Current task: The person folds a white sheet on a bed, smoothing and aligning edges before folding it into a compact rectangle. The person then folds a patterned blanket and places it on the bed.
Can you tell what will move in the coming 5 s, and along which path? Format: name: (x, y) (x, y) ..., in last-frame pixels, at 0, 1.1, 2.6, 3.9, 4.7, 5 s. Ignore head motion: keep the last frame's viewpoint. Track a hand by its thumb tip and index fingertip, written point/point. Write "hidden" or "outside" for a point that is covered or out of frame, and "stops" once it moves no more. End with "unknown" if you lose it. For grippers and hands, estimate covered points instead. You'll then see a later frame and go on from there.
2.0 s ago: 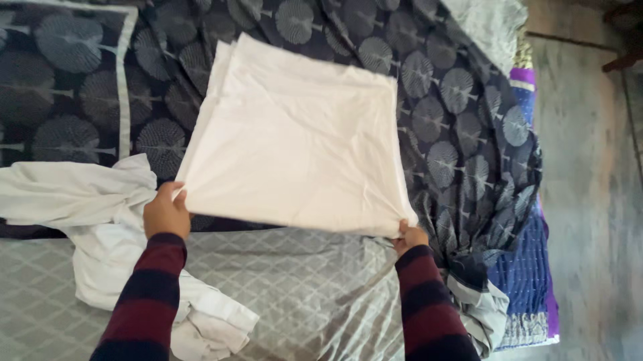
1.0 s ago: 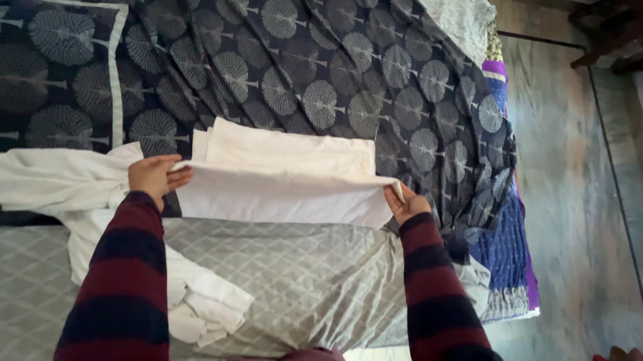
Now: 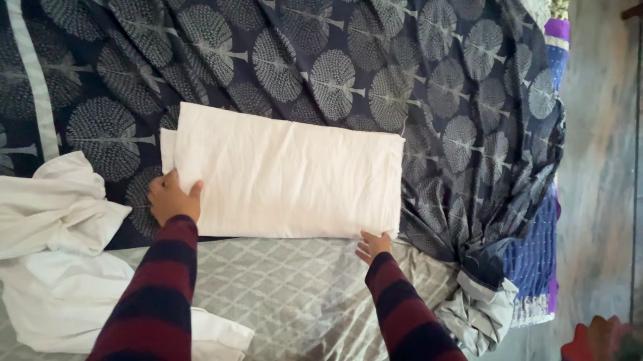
white sheet: (288, 175) (281, 173) (312, 212) (248, 171) (213, 281) (213, 281)
white long-sleeved shirt: (60, 256) (60, 256) (60, 256) (60, 256) (47, 290) outside
left hand: (205, 184)/(175, 173) (191, 174)/(163, 174) outside (235, 223)/(203, 219) outside outside
right hand: (362, 232)/(384, 231) (378, 217)/(388, 223) (447, 323)/(408, 276) (325, 223)/(324, 213) outside/(213, 360) outside

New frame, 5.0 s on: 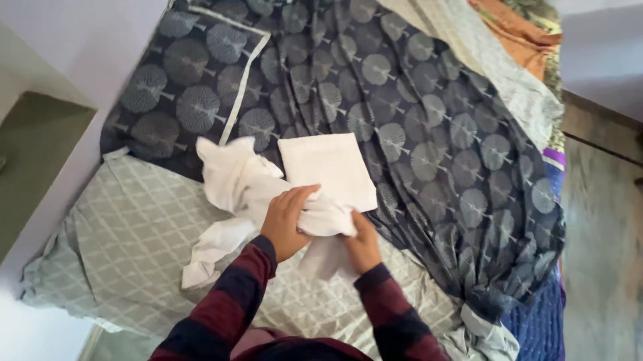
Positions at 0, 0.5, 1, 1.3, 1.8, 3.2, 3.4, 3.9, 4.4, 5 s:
white long-sleeved shirt: (259, 201) (397, 230) (409, 222) (421, 234) (388, 232) (370, 225) (399, 215) (538, 37) (446, 132) (334, 212)
left hand: (318, 230)/(317, 191) (317, 215)/(318, 203) (356, 168)/(374, 154) (366, 109)/(385, 103) (508, 222)/(515, 208) (272, 68)/(253, 67) (327, 75)/(335, 97) outside (326, 43)/outside (212, 228)/(214, 209)
right hand: (338, 231)/(337, 210) (574, 277)/(583, 249) outside outside (450, 262)/(453, 247) (598, 307)/(587, 296) (616, 251)/(586, 240) outside outside (460, 328)/(450, 315)

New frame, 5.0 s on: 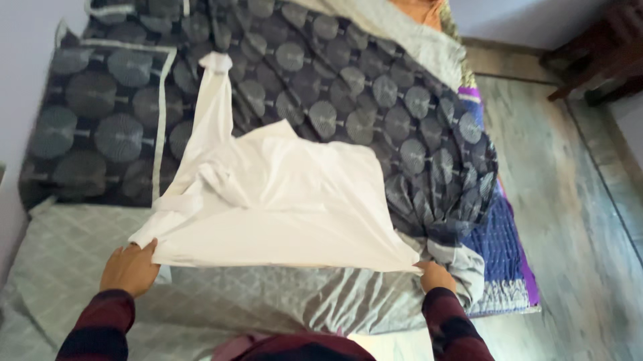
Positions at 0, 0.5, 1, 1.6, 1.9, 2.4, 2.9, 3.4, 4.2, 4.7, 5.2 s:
white long-sleeved shirt: (281, 206) (281, 245) (276, 207) (270, 178) (270, 175) (276, 188) (266, 184) (273, 241) (232, 241) (205, 202) (274, 242)
left hand: (154, 260)/(152, 241) (165, 310)/(161, 314) (164, 206)/(166, 209) (178, 144)/(178, 146) (194, 144)/(181, 120) (184, 220)/(200, 226) (148, 217)/(150, 220) (149, 293)/(149, 300) (152, 185)/(121, 189) (197, 178)/(197, 168) (216, 271)/(210, 266)
right hand: (426, 273)/(415, 264) (417, 296)/(413, 296) (394, 212)/(392, 213) (376, 152)/(374, 155) (359, 152)/(356, 133) (360, 187)/(359, 201) (378, 186)/(379, 184) (389, 232)/(392, 234) (178, 175)/(173, 169) (208, 156)/(206, 154) (356, 225)/(356, 222)

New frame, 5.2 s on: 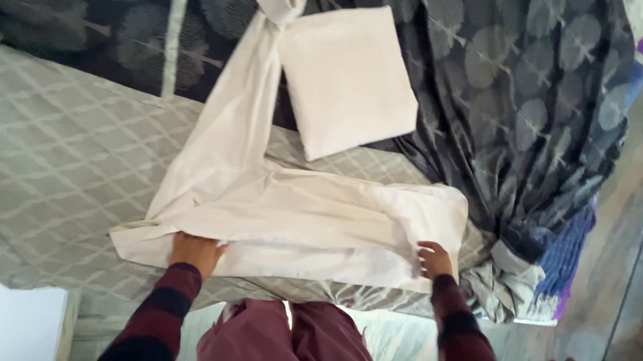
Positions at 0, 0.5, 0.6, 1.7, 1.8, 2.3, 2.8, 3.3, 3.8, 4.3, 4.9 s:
white long-sleeved shirt: (306, 226) (307, 231) (307, 230) (303, 230) (305, 233) (301, 205) (309, 180) (303, 180) (292, 219) (300, 245) (313, 229)
left hand: (225, 249)/(218, 234) (214, 265)/(207, 248) (211, 266)/(205, 250) (243, 257)/(242, 225) (238, 259)/(239, 227) (234, 107)/(232, 92) outside (269, 28)/(257, 12) (269, 240)/(265, 228) (290, 303)/(292, 287) (215, 232)/(209, 225)
right hand: (417, 247)/(417, 239) (405, 240)/(412, 243) (413, 245)/(412, 246) (400, 240)/(425, 225) (411, 240)/(425, 229) (354, 178)/(367, 165) (332, 161)/(351, 139) (328, 162)/(349, 137) (308, 221)/(291, 219) (362, 276)/(345, 261) (412, 247)/(419, 233)

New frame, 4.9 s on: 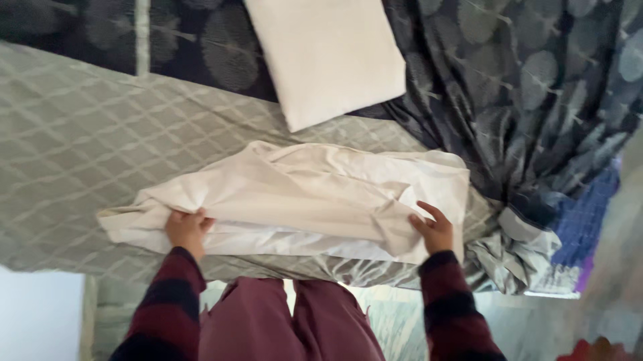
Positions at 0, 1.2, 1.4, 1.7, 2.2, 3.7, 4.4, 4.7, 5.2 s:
white long-sleeved shirt: (306, 204) (304, 197) (300, 198) (294, 196) (300, 196) (335, 193) (373, 204) (362, 198) (321, 193)
left hand: (203, 209)/(196, 203) (158, 201)/(139, 184) (145, 203)/(142, 194) (109, 188)/(100, 186) (151, 219)/(138, 204) (266, 237)/(254, 197) (323, 205)/(310, 198) (328, 203)/(322, 187) (326, 222)/(324, 195)
right hand: (413, 219)/(420, 204) (355, 226)/(366, 197) (352, 230)/(360, 196) (345, 233)/(358, 194) (342, 232)/(356, 191) (290, 262)/(310, 209) (421, 237)/(451, 228) (344, 211)/(357, 191) (356, 203)/(351, 195)

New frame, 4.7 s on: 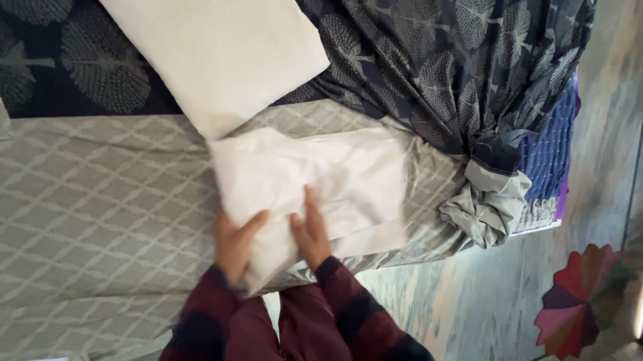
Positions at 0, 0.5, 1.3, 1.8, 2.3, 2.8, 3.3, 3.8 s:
white sheet: (221, 52) (221, 52) (221, 52) (221, 52) (221, 52) outside (192, 57) (149, 33)
white long-sleeved shirt: (311, 196) (270, 197) (279, 193) (258, 52) (254, 8) (371, 84) (293, 85) (267, 101)
left hand: (265, 216)/(258, 197) (273, 233)/(264, 204) (270, 201)/(232, 174) (199, 57)/(168, 25) (205, 31)/(177, 29) (216, 31)/(193, 20) (230, 150)/(220, 141) (151, 79)/(134, 65)
right hand: (292, 215)/(305, 189) (309, 201)/(306, 191) (297, 199)/(304, 192) (292, 58)/(296, 29) outside (373, 112)/(369, 106) (316, 121)/(304, 118) (297, 127)/(292, 123)

